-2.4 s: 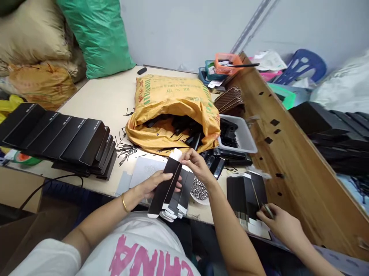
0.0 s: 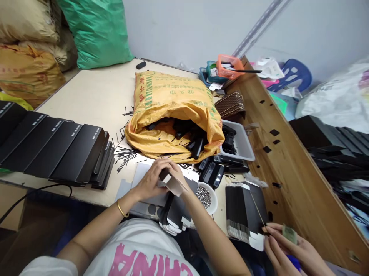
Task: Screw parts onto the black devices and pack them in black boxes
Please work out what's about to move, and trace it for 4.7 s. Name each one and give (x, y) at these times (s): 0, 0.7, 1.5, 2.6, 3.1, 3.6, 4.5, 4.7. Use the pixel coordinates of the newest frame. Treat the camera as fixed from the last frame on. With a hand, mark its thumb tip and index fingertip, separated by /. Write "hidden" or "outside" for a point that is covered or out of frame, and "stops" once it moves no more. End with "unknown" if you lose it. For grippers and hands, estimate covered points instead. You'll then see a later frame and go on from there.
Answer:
black cardboard box: (171, 181) (169, 169) (126, 165) (126, 165) (126, 165) (126, 165) (126, 165) (123, 156)
black oblong device: hidden hidden (159, 164) (159, 166) (158, 167) (156, 168) (168, 163) (181, 159)
left hand: (168, 187)/(172, 167) (160, 176)/(162, 160) (162, 166)/(160, 156) (155, 160)/(160, 159) (157, 161)/(160, 161) (158, 163)/(159, 162) (155, 169)/(148, 152) (134, 161)/(130, 147)
right hand: (169, 159)/(167, 160) (180, 169)/(177, 163) (178, 168)/(179, 166) (182, 181)/(181, 180) (176, 180)/(173, 181) (172, 180)/(170, 180) (174, 170)/(173, 165) (189, 167)/(189, 162)

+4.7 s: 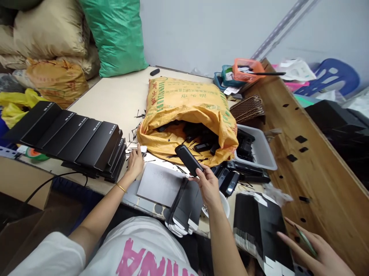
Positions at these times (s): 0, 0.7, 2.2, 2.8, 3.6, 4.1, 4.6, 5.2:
black cardboard box: (134, 154) (163, 167) (168, 167) (165, 174) (50, 116) (41, 132) hidden hidden
black oblong device: (189, 160) (183, 169) hidden hidden hidden hidden hidden hidden
left hand: (144, 160)/(141, 146) (162, 172)/(165, 152) (172, 175)/(167, 156) (172, 178)/(166, 158) (66, 116)/(50, 103) (122, 151)/(117, 122) (171, 130)/(169, 126) (172, 156)/(171, 149)
right hand: (198, 168)/(197, 164) (195, 174)/(192, 168) (175, 162)/(173, 160) (169, 170)/(167, 165) (187, 168)/(187, 161) (202, 183)/(202, 181) (215, 193)/(211, 192) (212, 199)/(209, 202)

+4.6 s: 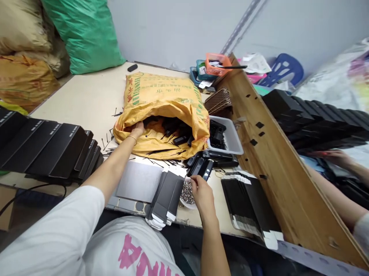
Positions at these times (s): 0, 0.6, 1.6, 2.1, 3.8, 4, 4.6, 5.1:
black oblong device: hidden (150, 143) (152, 166) (144, 167) (140, 152) (140, 152) (151, 155) hidden
black cardboard box: (164, 199) (164, 199) (164, 199) (164, 199) (148, 195) (155, 189) (135, 160) (139, 161)
left hand: (148, 126)/(146, 122) (147, 151)/(147, 145) (147, 160)/(150, 158) (145, 170)/(144, 162) unknown
right hand: (191, 181)/(188, 181) (189, 188)/(187, 190) (169, 174)/(168, 174) (179, 179)/(177, 172) (162, 163)/(160, 166) (166, 162)/(164, 164) (160, 148)/(156, 150) (159, 158)/(158, 158)

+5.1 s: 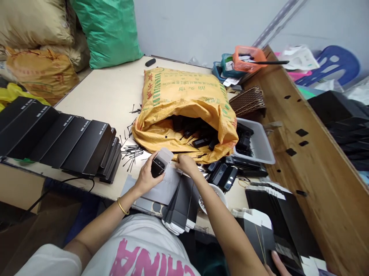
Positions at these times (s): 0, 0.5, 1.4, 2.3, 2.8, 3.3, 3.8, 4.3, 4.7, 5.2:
black cardboard box: (160, 163) (164, 171) (44, 143) stops
black oblong device: hidden hidden hidden hidden hidden hidden (169, 139) (168, 141) (166, 145) (162, 153)
left hand: (162, 172)/(157, 151) (167, 176)/(167, 160) (86, 128)/(62, 101) unknown
right hand: (178, 161)/(176, 160) (171, 160)/(173, 154) (188, 161)/(181, 153) (209, 194)/(206, 193) (218, 188)/(215, 186) (205, 170)/(202, 170) (203, 177)/(200, 176) (208, 185)/(204, 184) (196, 181)/(195, 176) (191, 181)/(193, 175)

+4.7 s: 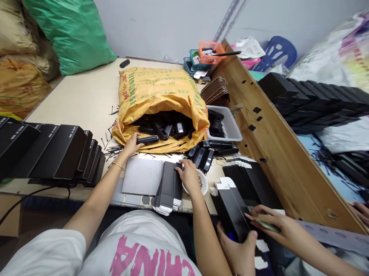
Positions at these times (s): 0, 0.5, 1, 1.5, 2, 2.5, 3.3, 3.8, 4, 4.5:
black oblong device: (148, 140) (143, 146) (143, 159) (144, 160) (143, 160) (140, 160) (135, 155) (137, 149) stops
left hand: (142, 144)/(142, 137) (143, 147)/(140, 142) (139, 151)/(142, 151) (141, 153)/(143, 152) (139, 154)/(142, 153) (139, 155)/(139, 154) (135, 153)/(134, 151) (140, 144)/(136, 140) (141, 144)/(137, 138) (140, 145)/(134, 139)
right hand: (177, 166)/(176, 162) (173, 168)/(175, 162) (188, 171)/(187, 173) (186, 172)/(187, 172) (160, 167)/(161, 165) (157, 166)/(155, 168) (174, 165)/(175, 164) (173, 167)/(175, 160) (173, 165)/(177, 162) (179, 155)/(181, 156)

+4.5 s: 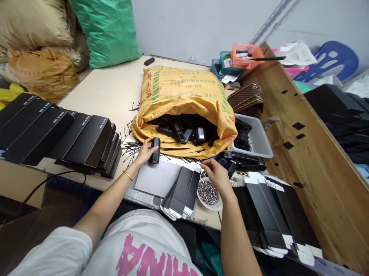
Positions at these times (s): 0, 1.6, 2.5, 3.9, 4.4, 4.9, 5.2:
black oblong device: (155, 150) (165, 152) (161, 153) hidden hidden hidden hidden
black cardboard box: (184, 190) (187, 189) (172, 198) (149, 159) (162, 160) (166, 167) (159, 167)
left hand: (158, 146)/(152, 139) (175, 157)/(171, 145) (180, 174)/(167, 159) (154, 167)/(152, 148) (166, 168)/(160, 147) (168, 174)/(168, 162) (167, 168)/(160, 149)

